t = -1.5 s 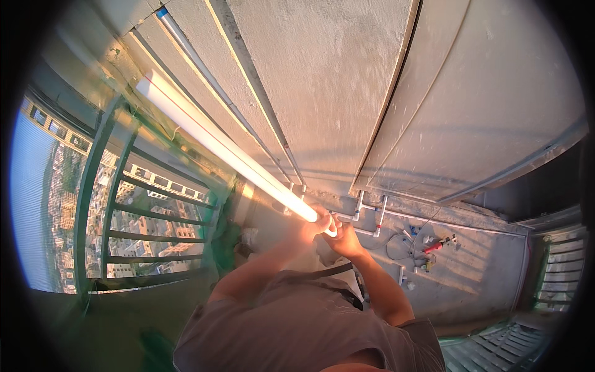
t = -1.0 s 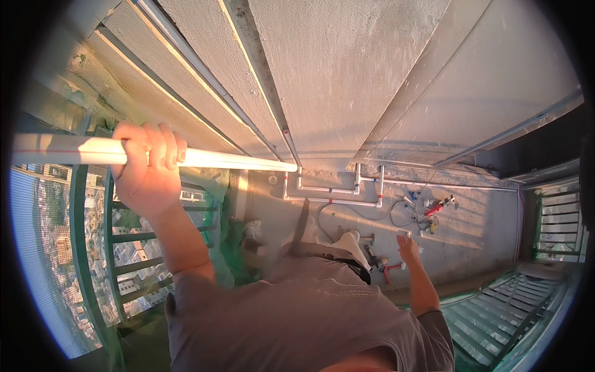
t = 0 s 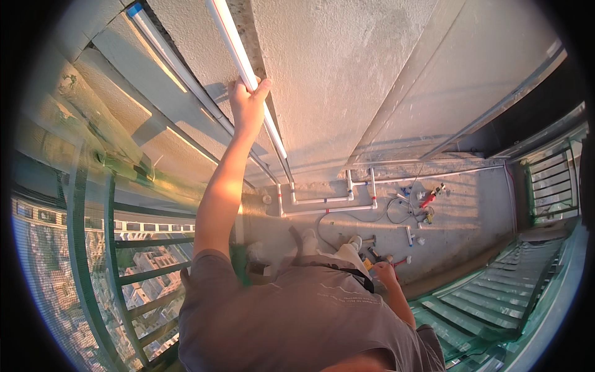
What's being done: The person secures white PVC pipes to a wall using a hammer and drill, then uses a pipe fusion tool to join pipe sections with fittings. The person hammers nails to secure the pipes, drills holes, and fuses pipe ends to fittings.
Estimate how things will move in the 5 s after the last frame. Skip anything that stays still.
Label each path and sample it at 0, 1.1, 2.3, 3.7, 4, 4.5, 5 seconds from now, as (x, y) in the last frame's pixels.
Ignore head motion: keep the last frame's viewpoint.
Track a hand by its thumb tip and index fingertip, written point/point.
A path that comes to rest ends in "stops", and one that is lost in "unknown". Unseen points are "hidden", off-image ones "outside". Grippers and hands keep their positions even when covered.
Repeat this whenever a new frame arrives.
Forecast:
long white PVC pipe: (249, 79) (243, 39) (339, 195) (468, 243) (461, 235) (434, 218) (397, 252)
left hand: (267, 82)/(260, 83) (253, 35)/(237, 32) (312, 163)/(309, 141) (427, 239)/(424, 234) (433, 232)/(430, 229) (416, 251)/(413, 252) (440, 300)/(442, 302)
right hand: (374, 267)/(374, 268) (376, 269)/(377, 268) (367, 248)/(381, 234) (467, 238)/(464, 239) (453, 235)/(452, 240) (453, 232)/(449, 233) (450, 231)/(450, 233)

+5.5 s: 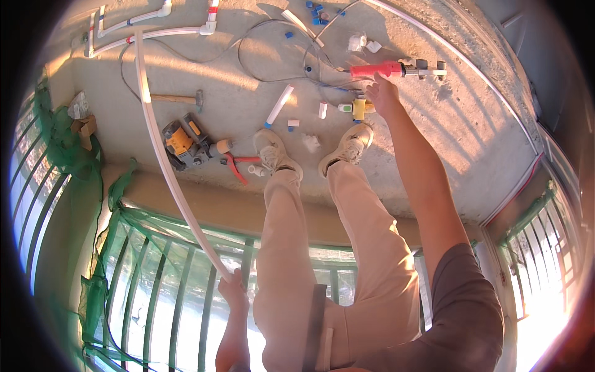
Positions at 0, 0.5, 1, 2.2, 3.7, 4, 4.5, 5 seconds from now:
long white PVC pipe: (165, 165) (171, 157) (143, 169) (146, 191) (166, 107) (165, 91) (153, 81) (153, 81)
red-handled pipe fusion welder: (398, 69) (422, 87) (264, 117) (277, 105) (260, 101) stops
white threaded elbow fitting: (311, 142) (311, 142) (311, 142) (311, 142) (344, 148) (341, 138) (199, 54) (186, 74)
small clear plastic wrapper: (311, 142) (311, 142) (311, 142) (311, 142) (344, 148) (341, 138) (207, 51) (189, 68)
left hand: (238, 269)/(237, 278) (237, 256)/(236, 265) (234, 246)/(236, 254) (227, 223)/(230, 229) (203, 96)/(212, 102) (210, 87)/(212, 99) (225, 63)/(215, 36) (209, 65)/(196, 51)
right hand: (375, 71)/(373, 76) (397, 92)/(400, 93) (285, 144)/(288, 131) (281, 126)/(292, 116) (341, 157)/(356, 150) (335, 142)/(346, 134) (224, 49)/(226, 34) (210, 54)/(212, 53)

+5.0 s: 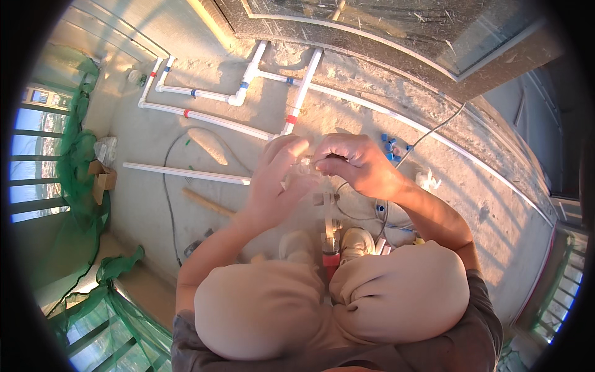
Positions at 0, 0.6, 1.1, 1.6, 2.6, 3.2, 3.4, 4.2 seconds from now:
long white PVC pipe: (198, 174) (198, 174) (198, 174) (198, 174) (213, 179) (203, 177) (213, 171) (198, 188)
white threaded elbow fitting: (297, 175) (312, 186) (327, 158) (396, 123) hidden hidden (439, 161) (346, 186)
small clear plastic wrapper: (305, 169) (313, 181) (311, 151) (323, 136) (404, 156) (530, 89) hidden hidden
left hand: (315, 177)/(304, 152) (305, 148)/(311, 153) (298, 120)/(301, 121) (296, 108)/(298, 106) (246, 188)/(246, 175) (244, 176)/(243, 174) (265, 175)/(263, 176) (254, 189)/(253, 185)
right hand: (321, 163)/(322, 163) (325, 172)/(325, 165) (340, 154)/(333, 148) (415, 118)/(395, 111) (400, 169)/(409, 164) (504, 114)/(513, 106) (431, 141)/(429, 142) (355, 164)/(342, 174)

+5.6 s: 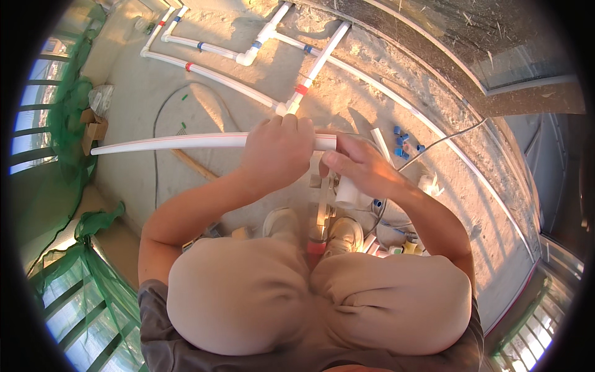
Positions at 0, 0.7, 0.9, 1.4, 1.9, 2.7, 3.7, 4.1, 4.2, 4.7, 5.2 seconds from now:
long white PVC pipe: (212, 140) (126, 180) (79, 217) (62, 222) (151, 193) (139, 182) (210, 175) (230, 179) (233, 179) (231, 180) (224, 180)
white threaded elbow fitting: (347, 190) (366, 166) (343, 173) (347, 189) (356, 180) (359, 186) (372, 211) (343, 219) (335, 221) (336, 224) (362, 196)
left hand: (298, 143)/(297, 137) (226, 161)/(221, 155) (179, 173)/(166, 194) (178, 187)/(157, 209) (246, 184)/(249, 179) (241, 169)/(245, 155) (275, 187)/(263, 180) (304, 198)/(290, 187) (307, 201)/(293, 189) (305, 202)/(292, 191) (288, 200)/(276, 190)
right hand: (325, 145)/(321, 148) (367, 126)/(344, 153) (355, 146)/(333, 154) (351, 177)/(339, 177) (361, 164)/(350, 165) (362, 179)/(355, 173) (365, 188)/(356, 183) (313, 196)/(316, 182) (314, 191)/(319, 194) (318, 191)/(319, 199) (367, 189)/(357, 185)

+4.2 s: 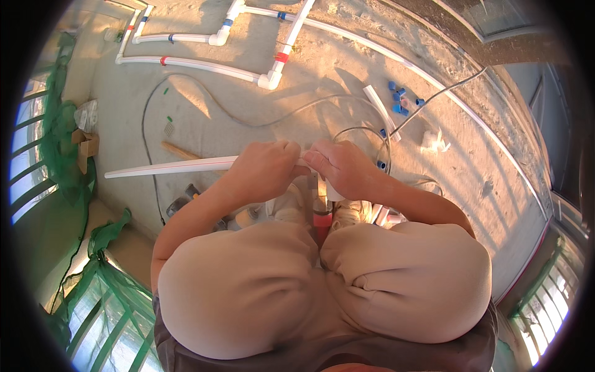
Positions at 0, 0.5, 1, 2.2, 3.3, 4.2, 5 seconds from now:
long white PVC pipe: (212, 164) (210, 165) (209, 166) (209, 174) (214, 182) (217, 188) (222, 181)
white threaded elbow fitting: (336, 191) (338, 194) (362, 159) (362, 185) (369, 188) (350, 184) (350, 194)
left hand: (303, 173)/(287, 162) (302, 174)/(286, 165) (285, 174)/(271, 165) (277, 183)/(271, 175) (283, 192)/(272, 187) (287, 190)/(276, 187) (290, 194)/(281, 191)
right hand: (308, 161)/(315, 164) (313, 161)/(316, 168) (367, 151)/(356, 148) (375, 179)/(354, 173) (358, 200)/(362, 179) (342, 194)/(345, 180) (347, 202)/(339, 187)

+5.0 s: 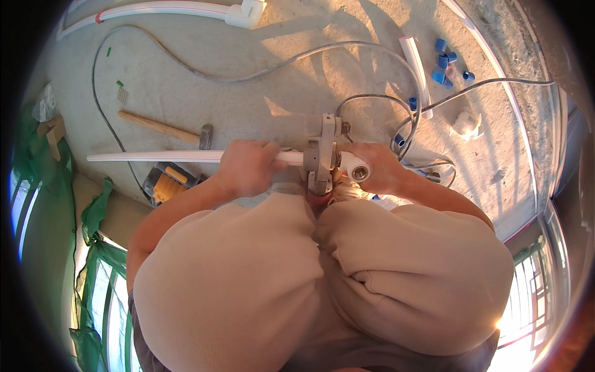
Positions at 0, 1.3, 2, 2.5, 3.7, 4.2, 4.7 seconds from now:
white threaded elbow fitting: (354, 166) (352, 181) (351, 180) (353, 176) (353, 154) stops
left hand: (280, 164)/(269, 160) (265, 178)/(240, 175) (266, 179)/(240, 174) (268, 172)/(242, 172) (273, 152)/(250, 152) stops
right hand: (350, 176)/(343, 156) (341, 193)/(346, 179) (343, 191)/(345, 180) (344, 187)/(348, 173) (341, 173)/(353, 156) stops

